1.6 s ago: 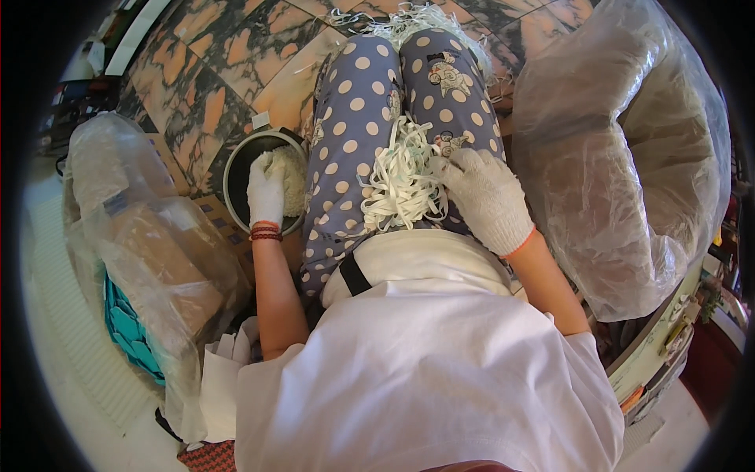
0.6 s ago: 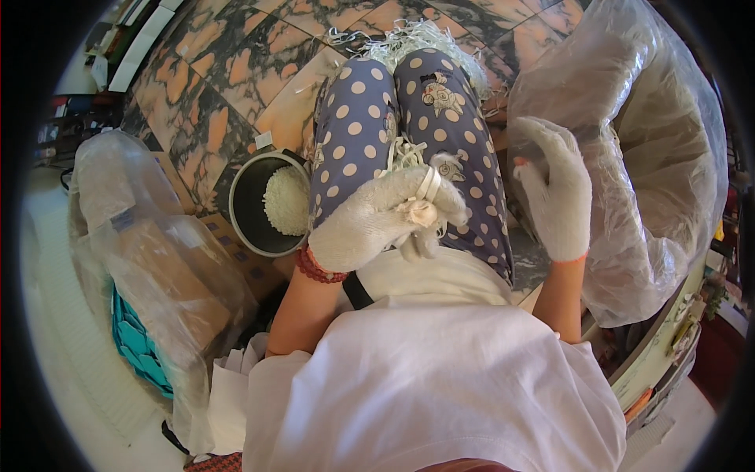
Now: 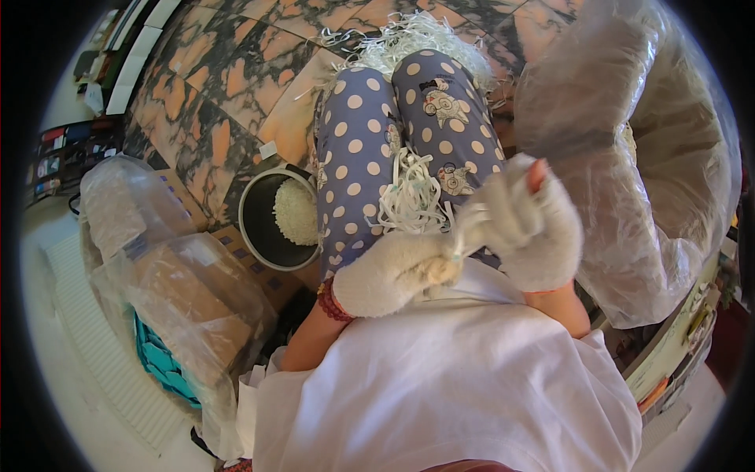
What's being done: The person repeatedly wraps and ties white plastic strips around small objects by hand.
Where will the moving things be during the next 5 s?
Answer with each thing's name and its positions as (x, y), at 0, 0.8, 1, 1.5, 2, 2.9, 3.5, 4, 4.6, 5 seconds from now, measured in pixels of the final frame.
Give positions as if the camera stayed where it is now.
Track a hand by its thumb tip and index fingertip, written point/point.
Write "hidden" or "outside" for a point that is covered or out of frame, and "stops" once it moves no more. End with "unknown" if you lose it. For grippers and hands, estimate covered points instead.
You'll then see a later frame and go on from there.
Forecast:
white plastic strip: (462, 234) (524, 233) (585, 217) hidden hidden hidden hidden hidden hidden hidden
white plastic strip: hidden hidden hidden hidden (495, 184) (674, 164) hidden hidden hidden hidden
white plastic strip: hidden hidden hidden hidden hidden hidden hidden (433, 210) (467, 185) (488, 172)
left hand: (445, 263)/(445, 273) (429, 241)/(439, 256) (395, 212)/(409, 237) (395, 207)/(407, 194) (454, 238)/(453, 238) (298, 209)/(307, 196) (310, 204)/(295, 193) (419, 237)/(400, 157) (402, 250)/(403, 268) (388, 195)/(418, 213)
right hand: (545, 166)/(525, 221) (687, 184)/(659, 218) (724, 250)/(697, 269) (457, 192)/(438, 180) (499, 176)/(483, 183) (706, 167)/(705, 147) (402, 211)/(404, 199) (441, 213)/(434, 202) (546, 120)/(527, 113) (492, 168)/(483, 150)

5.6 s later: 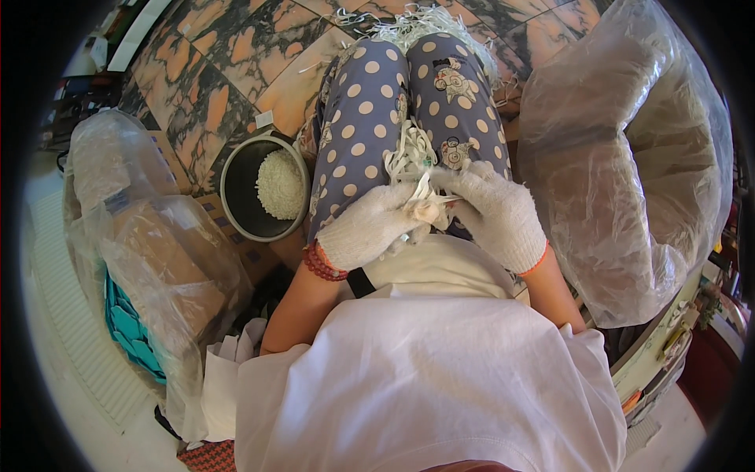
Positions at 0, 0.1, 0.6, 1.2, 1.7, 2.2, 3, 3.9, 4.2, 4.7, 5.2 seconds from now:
white plastic strip: (427, 192) (437, 202) (475, 224) (603, 184) (454, 163) (478, 176) (472, 173) (520, 181) (617, 169) (448, 200) (436, 212)
left hand: (430, 212)/(436, 217) (426, 216)/(431, 222) (414, 246)/(394, 256) (364, 190)/(377, 202) (465, 193)/(458, 188) (454, 195)/(452, 184) (467, 194)/(468, 172) (458, 213)/(453, 214) (424, 219)/(434, 214) (424, 205)/(437, 209) (428, 211)/(432, 225)
right hand: (457, 202)/(442, 183) (461, 205)/(451, 194) (566, 149)/(563, 185) (649, 155)/(629, 152) (478, 148)/(446, 138) (501, 136)/(471, 154) (501, 143)/(475, 147) (589, 131)/(567, 118) (631, 139)/(628, 109) (470, 195)/(459, 182) (435, 222)/(431, 190)

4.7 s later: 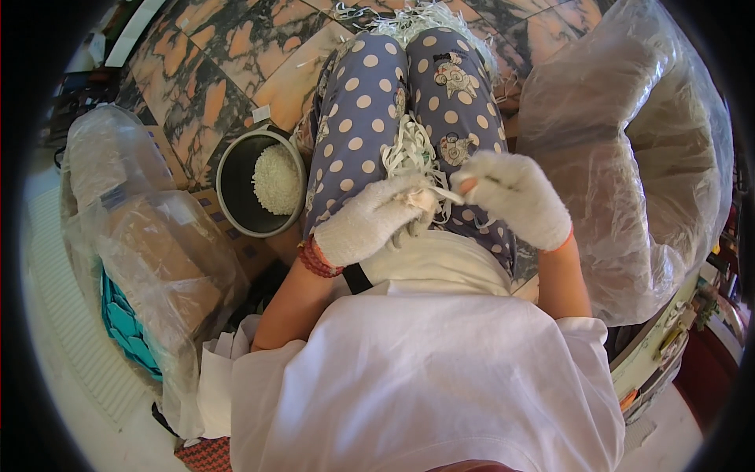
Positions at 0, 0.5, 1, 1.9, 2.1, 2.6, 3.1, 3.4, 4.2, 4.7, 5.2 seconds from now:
white plastic strip: (446, 196) (434, 208) (490, 195) hidden hidden hidden hidden hidden hidden hidden hidden
white plastic strip: hidden hidden hidden hidden hidden hidden (426, 145) (428, 167) (567, 174) hidden hidden
left hand: (422, 201)/(434, 205) (426, 207)/(429, 222) (429, 221)/(432, 232) (281, 170)/(288, 173) (282, 167)/(279, 165) (302, 163)/(290, 162) (309, 179)/(300, 172) (384, 173)/(367, 105) (429, 236)/(418, 251) (333, 158)/(359, 155) (446, 193)/(444, 177)
right hand: (468, 191)/(457, 178) (432, 218)/(429, 185) (566, 128)/(537, 116) (705, 200)/(706, 192) (686, 184)/(690, 172) (430, 153)/(442, 144) (445, 157)/(444, 157) (441, 173)/(441, 167) (637, 118)/(627, 128) (434, 172)/(435, 151) (456, 169)/(452, 162)

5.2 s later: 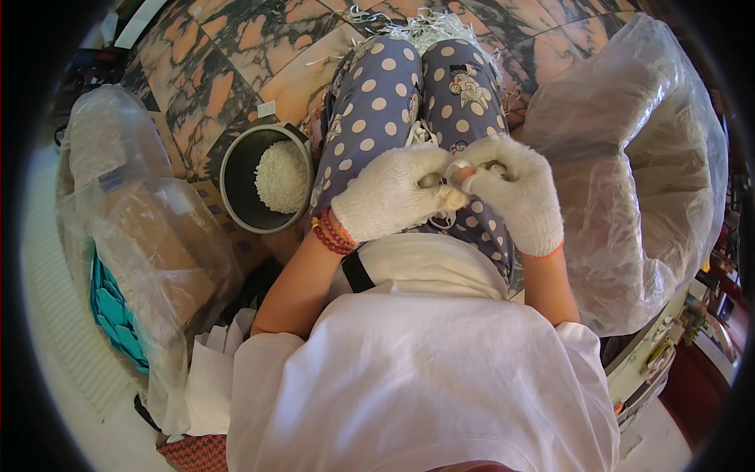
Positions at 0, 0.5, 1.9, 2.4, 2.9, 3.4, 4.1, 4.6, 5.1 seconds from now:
white plastic strip: (455, 171) (549, 181) hidden hidden hidden hidden hidden hidden hidden
white plastic strip: hidden hidden (418, 176) (477, 187) (594, 201) (555, 183) (471, 175) (461, 170) (516, 204)
left hand: (454, 198)/(452, 182) (425, 215)/(412, 227) (368, 113)/(389, 121) (439, 208)/(434, 218) (403, 211)/(396, 228) (447, 215)/(444, 189) (441, 192)/(445, 190) (456, 191)/(457, 180) (452, 213)/(439, 221)
right hand: (467, 175)/(463, 168) (661, 156)/(655, 134) (435, 197)/(425, 199) (540, 128)/(525, 159) (714, 220)/(706, 236) (532, 192)/(521, 187) (462, 216)/(465, 164) (451, 197)/(441, 189) (568, 153)/(545, 166)

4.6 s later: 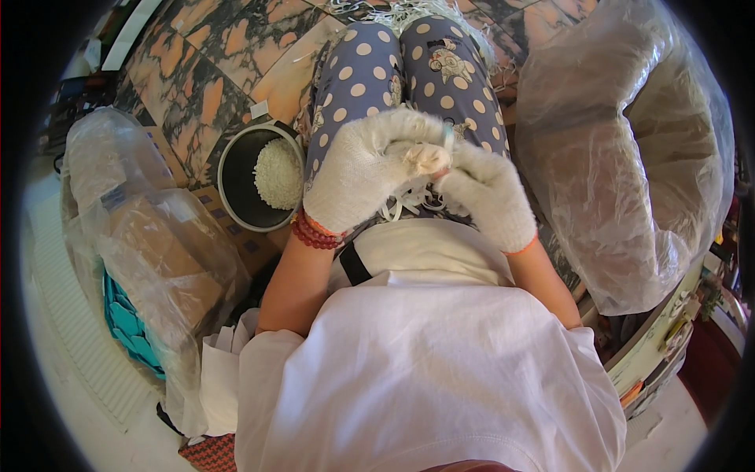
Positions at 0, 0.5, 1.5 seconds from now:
white plastic strip: (447, 147) (507, 178) (690, 177)
left hand: (443, 170)/(443, 158) (441, 194)/(429, 203) (291, 158)/(303, 164)
right hand: (441, 177)/(430, 169) (556, 116)/(532, 133) (733, 194)/(733, 182)

